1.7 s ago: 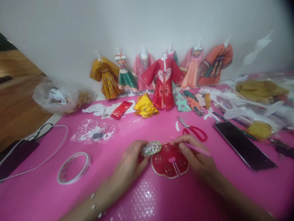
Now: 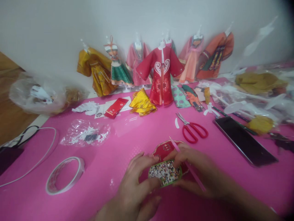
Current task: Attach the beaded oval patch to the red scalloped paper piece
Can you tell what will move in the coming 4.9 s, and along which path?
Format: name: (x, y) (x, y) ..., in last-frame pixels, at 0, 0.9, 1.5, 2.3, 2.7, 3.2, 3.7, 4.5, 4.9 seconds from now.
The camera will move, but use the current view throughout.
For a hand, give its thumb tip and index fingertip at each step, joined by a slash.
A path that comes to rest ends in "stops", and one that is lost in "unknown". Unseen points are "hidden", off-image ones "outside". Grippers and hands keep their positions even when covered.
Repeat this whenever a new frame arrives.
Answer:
green oval tray of multicolored beads: (165, 173) (162, 170) (165, 174) (163, 178) (163, 177) (163, 176) (164, 172) (152, 153) (153, 153)
pink pen-shaped picker tool: (187, 163) (192, 162) (224, 164) (182, 176) (182, 177) (181, 178) (187, 160) (178, 159) (176, 162)
left hand: (155, 192)/(162, 185) (155, 180)/(156, 165) (157, 181)/(158, 167) (160, 186)/(164, 172) (160, 186)/(163, 172) (160, 187)/(163, 172) (159, 181)/(161, 169) (148, 160)/(144, 151) (148, 160)/(145, 151)
right hand: (175, 182)/(176, 171) (179, 177)/(176, 160) (202, 171)/(188, 169) (169, 185)/(169, 188) (168, 184)/(167, 187) (169, 185)/(168, 190) (173, 170)/(172, 168) (174, 172)/(173, 172) (172, 172)/(173, 174)

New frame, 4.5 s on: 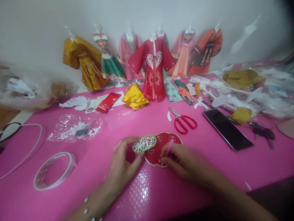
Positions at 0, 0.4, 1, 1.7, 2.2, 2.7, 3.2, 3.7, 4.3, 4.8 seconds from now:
green oval tray of multicolored beads: (145, 144) (145, 145) (146, 145) (146, 145) (154, 156) (157, 163) (156, 161) (157, 164) stops
pink pen-shaped picker tool: (169, 148) (167, 151) (166, 152) (166, 153) (186, 149) (184, 155) (180, 149) (178, 155) (177, 158) (177, 158)
left hand: (140, 151)/(137, 142) (141, 151)/(138, 142) (140, 152)/(138, 143) (141, 152)/(139, 143) (148, 163)/(148, 152) (152, 172)/(156, 163) (149, 170)/(149, 160) (153, 188)/(153, 166) (154, 194)/(158, 173) (151, 189)/(156, 174)
right hand: (165, 160)/(164, 160) (163, 160)/(164, 162) (163, 162)/(164, 162) (164, 162)/(164, 163) (176, 154)/(176, 151) (169, 162)/(168, 162) (172, 154)/(167, 148) (164, 173)/(164, 160) (164, 174)/(165, 162) (165, 176)/(166, 163)

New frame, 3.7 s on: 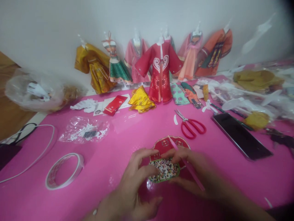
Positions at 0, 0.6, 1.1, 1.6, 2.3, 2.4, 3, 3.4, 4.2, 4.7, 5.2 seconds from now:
green oval tray of multicolored beads: (164, 170) (164, 171) (164, 172) (164, 172) (163, 168) (163, 168) (161, 168) (162, 167) (161, 167) (161, 167) (161, 165)
pink pen-shaped picker tool: (187, 163) (186, 165) (186, 165) (186, 166) (187, 164) (186, 164) (188, 160) (198, 170) (186, 166) (186, 169) (189, 163)
left hand: (160, 196)/(160, 173) (162, 203)/(166, 180) (159, 198)/(164, 181) (159, 196)/(164, 182) (159, 186)/(157, 159) (160, 180)/(158, 157) (162, 176)/(158, 160) (162, 175)/(159, 159) (163, 175)/(160, 159) (164, 176)/(160, 159) (162, 174)/(159, 158)
right hand: (172, 180)/(172, 167) (172, 182)/(174, 170) (173, 184)/(174, 170) (172, 184)/(174, 171) (172, 179)/(174, 169) (171, 178)/(174, 168) (180, 171)/(173, 159) (180, 167)/(175, 167) (172, 171)/(171, 173) (173, 170)/(171, 175) (173, 168)/(172, 169)

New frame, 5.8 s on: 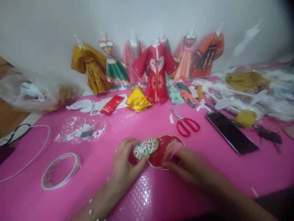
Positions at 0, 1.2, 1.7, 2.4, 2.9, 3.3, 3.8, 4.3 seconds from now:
green oval tray of multicolored beads: (146, 148) (147, 149) (148, 149) (147, 149) (158, 163) stops
pink pen-shaped picker tool: (173, 153) (169, 155) (169, 155) (171, 153) (188, 157) (182, 164) (180, 165) (180, 166)
left hand: (146, 153)/(142, 145) (148, 154)/(143, 145) (148, 155)/(143, 146) (148, 155)/(143, 145) (157, 172)/(156, 156) stops
right hand: (166, 164)/(165, 162) (165, 163)/(165, 164) (165, 163)/(165, 165) (166, 163)/(166, 163) (172, 164)/(172, 163) (168, 169)/(167, 173) stops

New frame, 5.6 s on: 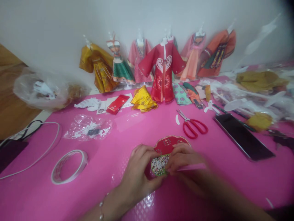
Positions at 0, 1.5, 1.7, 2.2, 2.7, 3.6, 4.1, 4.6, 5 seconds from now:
green oval tray of multicolored beads: (163, 165) (152, 149) (152, 149) (153, 149) (153, 149) (153, 150) (162, 161) (163, 166) (164, 166)
pink pen-shaped picker tool: hidden (175, 156) (175, 156) (175, 157) (175, 157) (188, 152) (194, 160) (191, 166) (198, 163)
left hand: (163, 174)/(162, 158) (152, 155)/(149, 146) (153, 155)/(149, 146) (153, 155)/(149, 146) (153, 155)/(149, 147) (153, 156)/(149, 147) (162, 170)/(159, 155) (164, 176)/(162, 159) (163, 176)/(161, 158)

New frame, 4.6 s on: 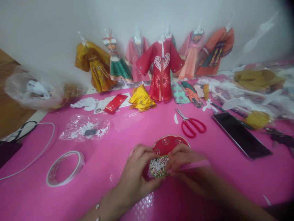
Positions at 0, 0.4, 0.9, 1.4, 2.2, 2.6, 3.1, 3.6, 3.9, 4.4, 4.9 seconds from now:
pink pen-shaped picker tool: (190, 166) (197, 162) (186, 162) (189, 164) (189, 166) (188, 167) stops
left hand: (163, 176)/(161, 159) (162, 176)/(160, 158) (165, 179)/(158, 158) (162, 201)/(154, 159) (168, 219)/(161, 180) (161, 213)/(164, 180) (158, 204)/(165, 178) (155, 195)/(161, 176) (155, 199)/(162, 178) (153, 191)/(160, 178) (160, 196)/(168, 181)
right hand: (173, 170)/(173, 174) (179, 164)/(181, 166) (172, 177)/(167, 156) (172, 177)/(172, 160) (172, 182)/(173, 166) (172, 180)/(172, 166) (171, 180)/(173, 167) (171, 180)/(172, 166) (172, 181)/(172, 167) (171, 180)/(172, 167) (173, 182)/(172, 168)

